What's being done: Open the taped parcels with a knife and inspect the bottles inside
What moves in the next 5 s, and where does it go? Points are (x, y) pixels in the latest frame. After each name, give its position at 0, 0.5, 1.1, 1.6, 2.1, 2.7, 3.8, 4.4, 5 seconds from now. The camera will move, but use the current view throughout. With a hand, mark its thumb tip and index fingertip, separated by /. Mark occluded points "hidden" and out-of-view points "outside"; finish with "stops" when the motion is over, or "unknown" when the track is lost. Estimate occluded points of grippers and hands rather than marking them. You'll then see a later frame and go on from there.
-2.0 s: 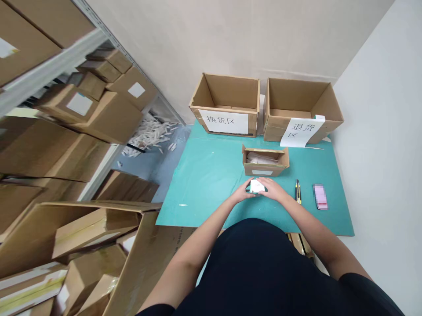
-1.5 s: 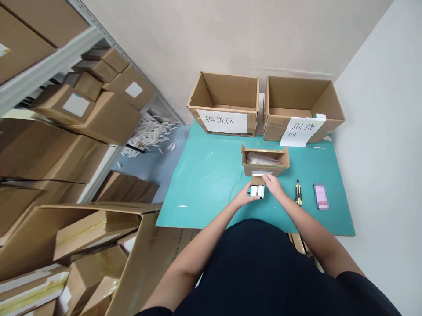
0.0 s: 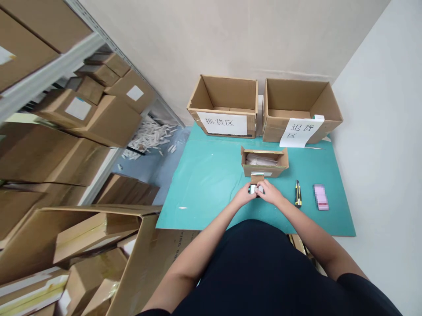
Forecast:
small white and green product box: (256, 188) (256, 191) (250, 191) (249, 191) (245, 191) (251, 183) stops
cream white bottle: hidden hidden (256, 190) (256, 190) (262, 183) (270, 180) (266, 183) (265, 180) (264, 184)
left hand: (256, 194)/(255, 184) (251, 190)/(251, 183) (252, 182)/(254, 185) (252, 182)/(254, 185) (251, 181)/(253, 184) (242, 186)/(246, 174) (264, 200)/(263, 182) (267, 201)/(259, 180) (260, 199)/(263, 186)
right hand: (258, 192)/(257, 188) (267, 191)/(264, 191) (256, 194)/(259, 190) (256, 193)/(257, 188) (264, 185)/(268, 178) (276, 172)/(278, 166) (279, 165)/(269, 163) (282, 161)/(276, 154) (279, 166)/(266, 162)

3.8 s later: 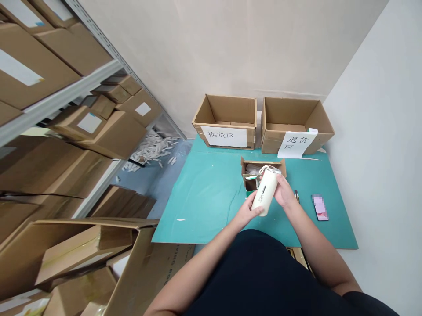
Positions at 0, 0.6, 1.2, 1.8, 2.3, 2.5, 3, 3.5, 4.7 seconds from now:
left hand: (263, 208)/(262, 191) (266, 209)/(259, 189) (259, 207)/(262, 195) (255, 204)/(259, 194) (257, 207)/(258, 195) (250, 206)/(260, 198) (251, 210)/(261, 200) (263, 213)/(258, 196) (260, 209)/(254, 192)
right hand: (277, 173)/(268, 172) (279, 170)/(273, 163) (276, 174)/(265, 171) (277, 173)/(266, 171) (274, 172)/(268, 167) (278, 168)/(269, 167) (271, 173)/(265, 173) (280, 178)/(264, 176) (264, 180)/(267, 167)

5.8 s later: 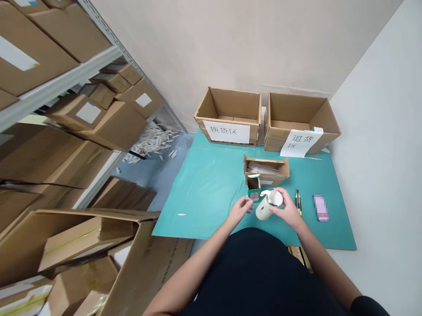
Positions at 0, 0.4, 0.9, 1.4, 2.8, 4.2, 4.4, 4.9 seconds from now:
small white and green product box: (254, 185) (253, 185) (253, 188) (253, 192) (252, 192) (253, 192) (255, 191) (255, 194)
cream white bottle: (268, 205) (267, 205) (265, 205) (264, 204) (255, 196) (254, 195) hidden hidden
left hand: (254, 202)/(252, 203) (251, 188)/(247, 175) (251, 188)/(252, 181) (249, 189)/(252, 187) (248, 188)/(251, 186) (249, 187)/(251, 187) (252, 188)/(253, 188) (247, 194)/(253, 190)
right hand: (269, 207)/(273, 191) (269, 208)/(274, 192) (267, 209)/(272, 193) (267, 207)/(276, 193) (253, 202)/(252, 189) (256, 197)/(251, 191) (256, 197)/(254, 192) (262, 193)/(262, 188)

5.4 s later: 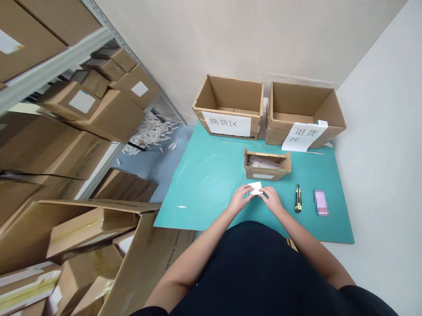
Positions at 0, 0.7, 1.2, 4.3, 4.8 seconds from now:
small white and green product box: (255, 189) (255, 190) (255, 192) (276, 119) (276, 119)
left hand: (253, 195)/(254, 190) (252, 201)/(253, 195) (253, 201)/(251, 184) (279, 114)/(277, 114) unknown
right hand: (259, 194)/(257, 192) (257, 197)/(258, 197) (256, 196)/(257, 182) unknown

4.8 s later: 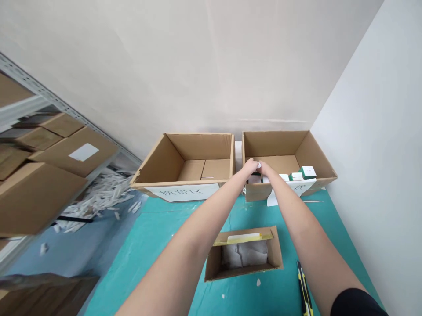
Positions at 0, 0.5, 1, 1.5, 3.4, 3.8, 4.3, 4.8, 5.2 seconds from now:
open cardboard parcel with white padding: (244, 253) (244, 253) (244, 253) (245, 274) outside outside outside stops
right hand: (254, 169)/(255, 165) (262, 157)/(261, 151) (294, 242)/(283, 235) (281, 282)/(272, 271) unknown

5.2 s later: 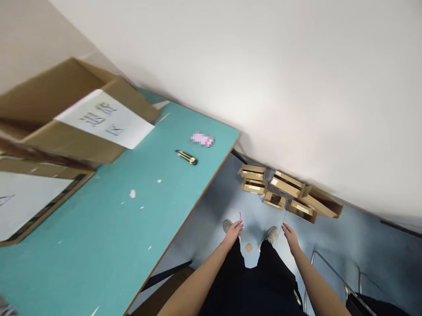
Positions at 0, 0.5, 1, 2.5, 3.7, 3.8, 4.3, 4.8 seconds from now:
left hand: (243, 222)/(243, 222) (186, 228)/(194, 224) (173, 226)/(184, 221) outside outside outside unknown
right hand: (282, 227)/(281, 225) (230, 217)/(233, 212) (206, 212)/(210, 205) outside outside outside outside outside

